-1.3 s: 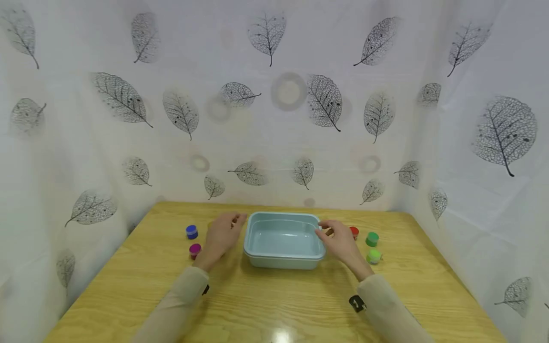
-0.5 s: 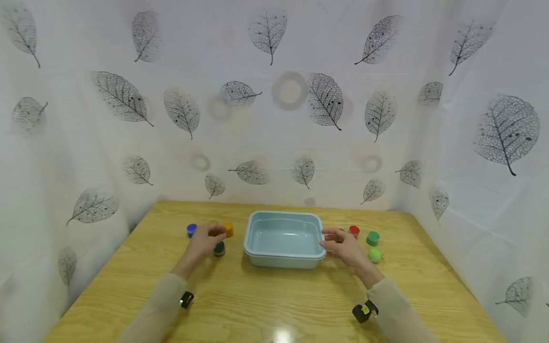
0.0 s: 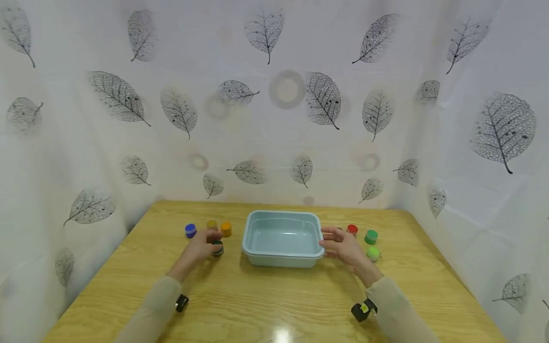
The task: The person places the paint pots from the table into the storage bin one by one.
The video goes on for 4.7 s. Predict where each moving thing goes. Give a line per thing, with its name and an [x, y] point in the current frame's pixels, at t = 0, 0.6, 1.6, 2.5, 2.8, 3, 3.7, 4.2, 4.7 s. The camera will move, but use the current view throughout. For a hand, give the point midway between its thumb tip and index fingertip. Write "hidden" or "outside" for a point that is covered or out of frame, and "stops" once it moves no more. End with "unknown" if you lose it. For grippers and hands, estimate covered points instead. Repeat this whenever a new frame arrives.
dark teal paint pot: [218, 249] [219, 246] [232, 228] [266, 222] [275, 225] [282, 228] [297, 234] stops
left hand: [221, 241] [220, 250] [237, 227] [268, 222] [278, 224] [285, 228] [301, 236] stops

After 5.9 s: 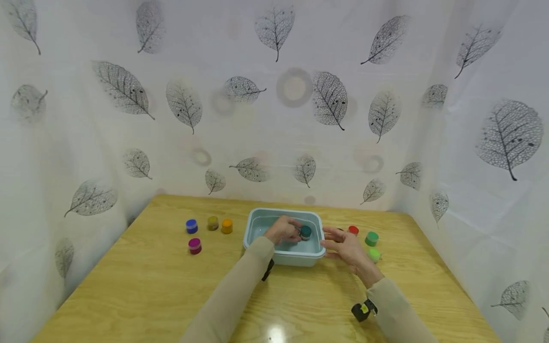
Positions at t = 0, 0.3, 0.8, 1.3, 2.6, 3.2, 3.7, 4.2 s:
left hand: [299, 232] [299, 228] [299, 223] [279, 214] [223, 217] [205, 222] [200, 236] [198, 244]

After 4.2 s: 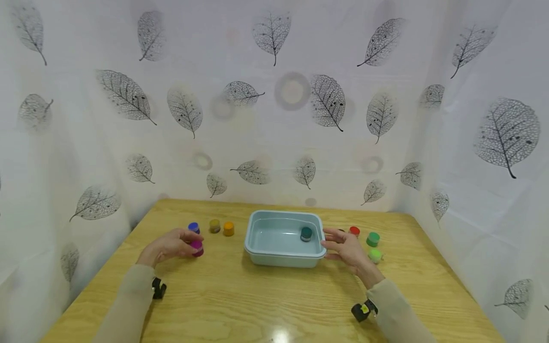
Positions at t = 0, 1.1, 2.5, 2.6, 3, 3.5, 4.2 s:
magenta paint pot: [197, 248] [203, 230] [249, 223] [253, 222] [265, 217] [284, 224] [293, 234]
left hand: [199, 247] [205, 231] [252, 221] [256, 221] [270, 217] [288, 224] [296, 235]

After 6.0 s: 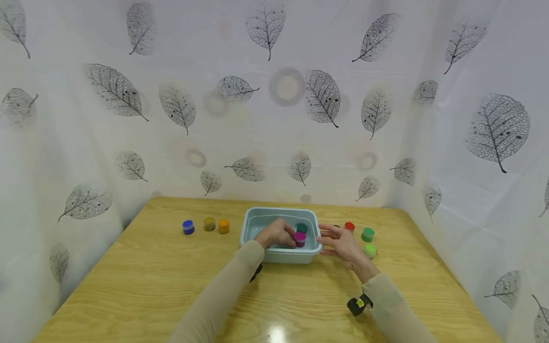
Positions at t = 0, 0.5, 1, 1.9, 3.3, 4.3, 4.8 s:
left hand: [296, 243] [297, 243] [294, 232] [269, 213] [226, 216] [228, 225] [229, 231]

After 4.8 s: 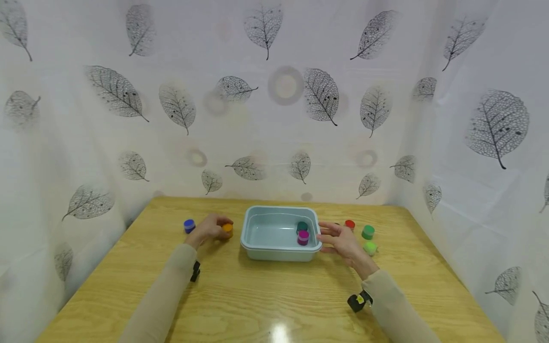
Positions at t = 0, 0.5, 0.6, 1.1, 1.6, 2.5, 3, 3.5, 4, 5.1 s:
orange paint pot: [227, 230] [229, 224] [230, 223] [237, 212] [251, 211] [278, 222] [283, 226] [285, 226] [286, 231] [291, 228]
left hand: [230, 230] [232, 224] [233, 222] [240, 210] [254, 209] [280, 222] [285, 227] [287, 228] [287, 232] [287, 228]

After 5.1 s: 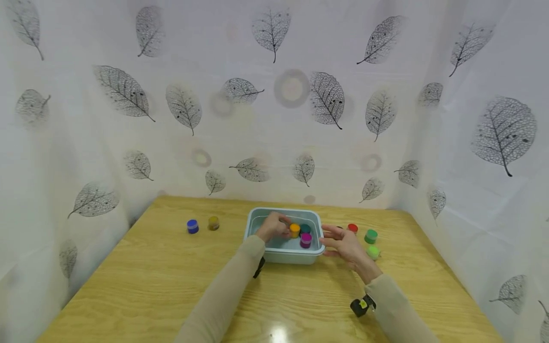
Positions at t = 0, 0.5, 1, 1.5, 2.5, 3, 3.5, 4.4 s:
mustard yellow paint pot: [213, 223] [213, 223] [213, 223] [213, 223] [213, 223] [214, 224] [215, 226] [225, 217]
left hand: [290, 230] [288, 220] [273, 207] [254, 207] [218, 210] [217, 219] [218, 228] [226, 215]

